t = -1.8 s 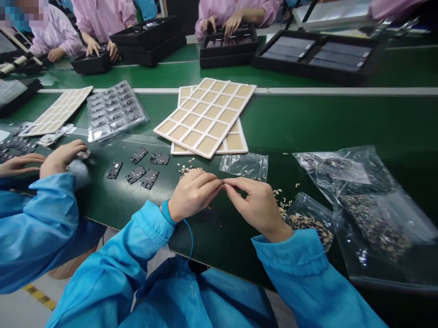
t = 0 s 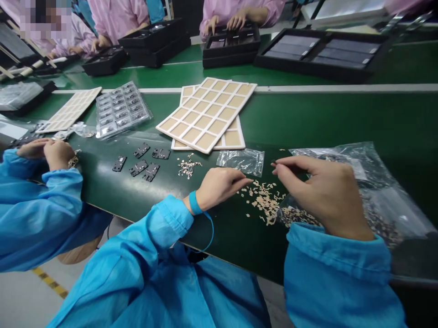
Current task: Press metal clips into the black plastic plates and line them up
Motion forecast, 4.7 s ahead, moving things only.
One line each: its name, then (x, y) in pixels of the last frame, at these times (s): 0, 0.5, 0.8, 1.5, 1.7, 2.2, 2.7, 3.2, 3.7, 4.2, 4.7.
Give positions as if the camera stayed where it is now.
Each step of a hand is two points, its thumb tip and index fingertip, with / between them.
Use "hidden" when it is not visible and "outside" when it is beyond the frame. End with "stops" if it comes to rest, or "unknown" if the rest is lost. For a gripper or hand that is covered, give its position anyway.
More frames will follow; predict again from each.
black plastic plate: (210, 210) (210, 210) (210, 210) (210, 210) (210, 210) (210, 210) (210, 210) (210, 210) (210, 210) (215, 204) (226, 181)
small metal clip: hidden (240, 179) (235, 179) (232, 176) (232, 174) (232, 177) (231, 177) (223, 165) (211, 156) (210, 156) (216, 160)
left hand: (246, 178)/(243, 181) (239, 182)/(240, 181) (233, 182)/(231, 184) (234, 182)/(236, 183) (233, 181)/(236, 179) (230, 182)/(236, 181) (230, 181)/(236, 180) (220, 168)/(224, 167) (213, 158)/(213, 159) (212, 158)/(209, 157) (218, 162)/(216, 162)
right hand: (277, 165)/(268, 168) (243, 181)/(237, 186) (239, 178)/(232, 181) (235, 175)/(229, 176) (235, 173)/(233, 177) (237, 175)/(230, 181) (234, 176)/(229, 180) (266, 177)/(263, 180) (223, 204)/(226, 194) (217, 204)/(212, 201) (220, 186)/(224, 186)

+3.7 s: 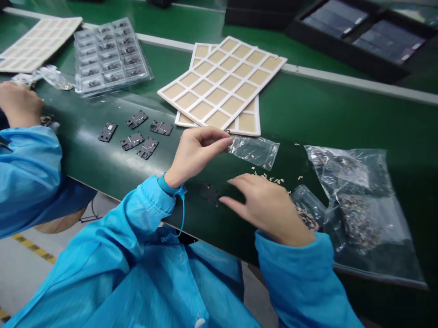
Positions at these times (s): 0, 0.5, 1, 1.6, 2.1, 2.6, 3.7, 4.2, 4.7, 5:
black plastic plate: (209, 194) (217, 191) (239, 170) (240, 173) (248, 176) (254, 157) (252, 174) stops
small metal clip: (231, 138) (229, 138) (237, 144) (238, 147) (238, 146) (242, 155) (244, 173) stops
left hand: (234, 141)/(232, 142) (231, 141)/(228, 139) (241, 148)/(236, 147) (246, 150)/(237, 150) (245, 150)/(236, 151) (248, 158)/(240, 157) (246, 174)/(238, 177) (245, 171)/(237, 176) (247, 169)/(241, 174) (247, 172)/(242, 179)
right hand: (227, 193)/(232, 183) (220, 193)/(215, 188) (234, 175)/(235, 175) (240, 174)/(244, 163) (251, 176)/(248, 172) (253, 167)/(259, 148) (255, 168)/(257, 156) (252, 169)/(256, 158) (252, 168)/(258, 158) (240, 170)/(246, 162)

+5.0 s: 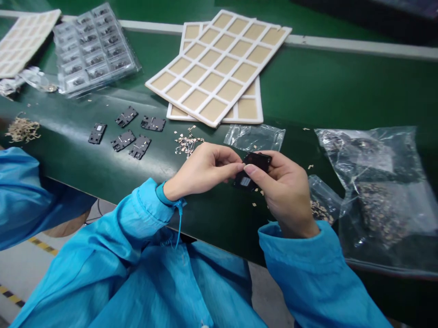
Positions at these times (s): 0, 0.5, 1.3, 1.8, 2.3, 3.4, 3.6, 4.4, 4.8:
black plastic plate: (253, 170) (257, 183) (247, 168) (260, 171) (255, 172) (252, 174) (251, 172) (254, 165) (256, 169)
small metal clip: (244, 165) (245, 159) (246, 148) hidden hidden hidden hidden (255, 172) (251, 172)
left hand: (247, 167)/(242, 175) (242, 172)/(261, 166) (245, 157)/(249, 157) (244, 176)/(251, 172) (239, 192)/(248, 184) (239, 199)/(244, 200) (241, 197)/(245, 195) (247, 194)/(269, 159) (251, 195)/(274, 154)
right hand: (239, 166)/(246, 156) (251, 161)/(243, 146) (261, 183)/(261, 152) (260, 189)/(260, 156) (261, 196)/(256, 163) (259, 200)/(253, 166) (256, 198)/(252, 164) (260, 183)/(256, 160) (248, 179)/(248, 188)

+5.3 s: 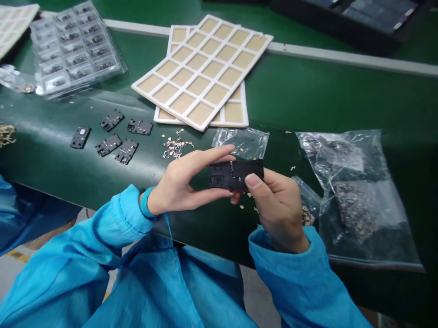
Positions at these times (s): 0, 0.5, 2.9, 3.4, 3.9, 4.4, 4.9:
black plastic plate: (236, 175) (237, 174) (95, 110) stops
black plastic plate: hidden hidden hidden hidden (291, 254) (181, 206) (184, 209)
left hand: (232, 198)/(244, 147) (231, 195)/(242, 155) (207, 178)/(209, 172) (173, 153)/(171, 148) (176, 162)/(169, 167) (164, 149)/(165, 153) (206, 175)/(205, 180)

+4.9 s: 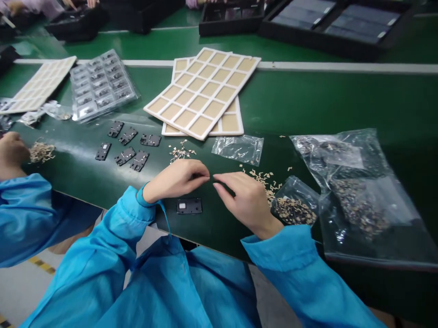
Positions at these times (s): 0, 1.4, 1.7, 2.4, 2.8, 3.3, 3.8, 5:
small metal clip: (209, 177) (226, 177) (227, 177) (228, 178) (231, 176) stops
left hand: (206, 177)/(206, 182) (223, 175)/(223, 178) (240, 176)/(236, 179) (223, 179)/(225, 181) (221, 184)/(231, 182) (225, 181)/(234, 182) (227, 183)/(236, 183) (227, 184)/(238, 186)
right hand: (215, 183)/(211, 177) (235, 180)/(229, 186) (259, 171)/(246, 172) (233, 179)/(226, 179) stops

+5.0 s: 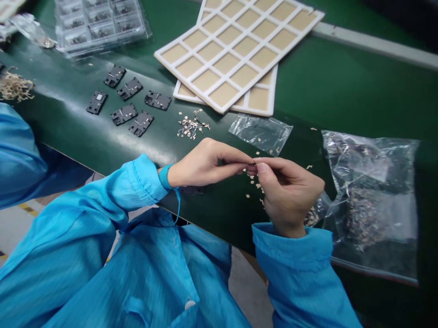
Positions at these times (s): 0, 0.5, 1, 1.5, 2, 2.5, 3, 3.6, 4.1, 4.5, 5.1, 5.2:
black plastic plate: (192, 190) (192, 190) (192, 190) (192, 190) (190, 190) (241, 172) (243, 171) (242, 173) (241, 167) (243, 167) (246, 165) (248, 166)
small metal clip: (255, 162) (252, 152) (225, 111) (226, 111) (222, 112) (232, 153) (234, 172) (233, 172) (233, 170) hidden hidden hidden
left hand: (248, 169)/(260, 173) (243, 156)/(251, 156) (221, 116)/(222, 117) (222, 113)/(225, 110) (222, 120)/(223, 110) (226, 156)/(230, 153) (231, 174)/(228, 176) (229, 174)/(226, 176) (230, 173)/(225, 175) (233, 175)/(226, 177) (238, 173)/(233, 177) (238, 169)/(234, 177)
right hand: (255, 164)/(249, 162) (283, 156)/(279, 156) (310, 157)/(300, 162) (195, 190)/(197, 180) (192, 196)/(191, 183) (242, 164)/(249, 148) (243, 163)/(247, 151) (241, 164)/(244, 154) (234, 168)/(237, 145) (233, 171)/(238, 142) (235, 167)/(235, 155) (236, 167)/(238, 156)

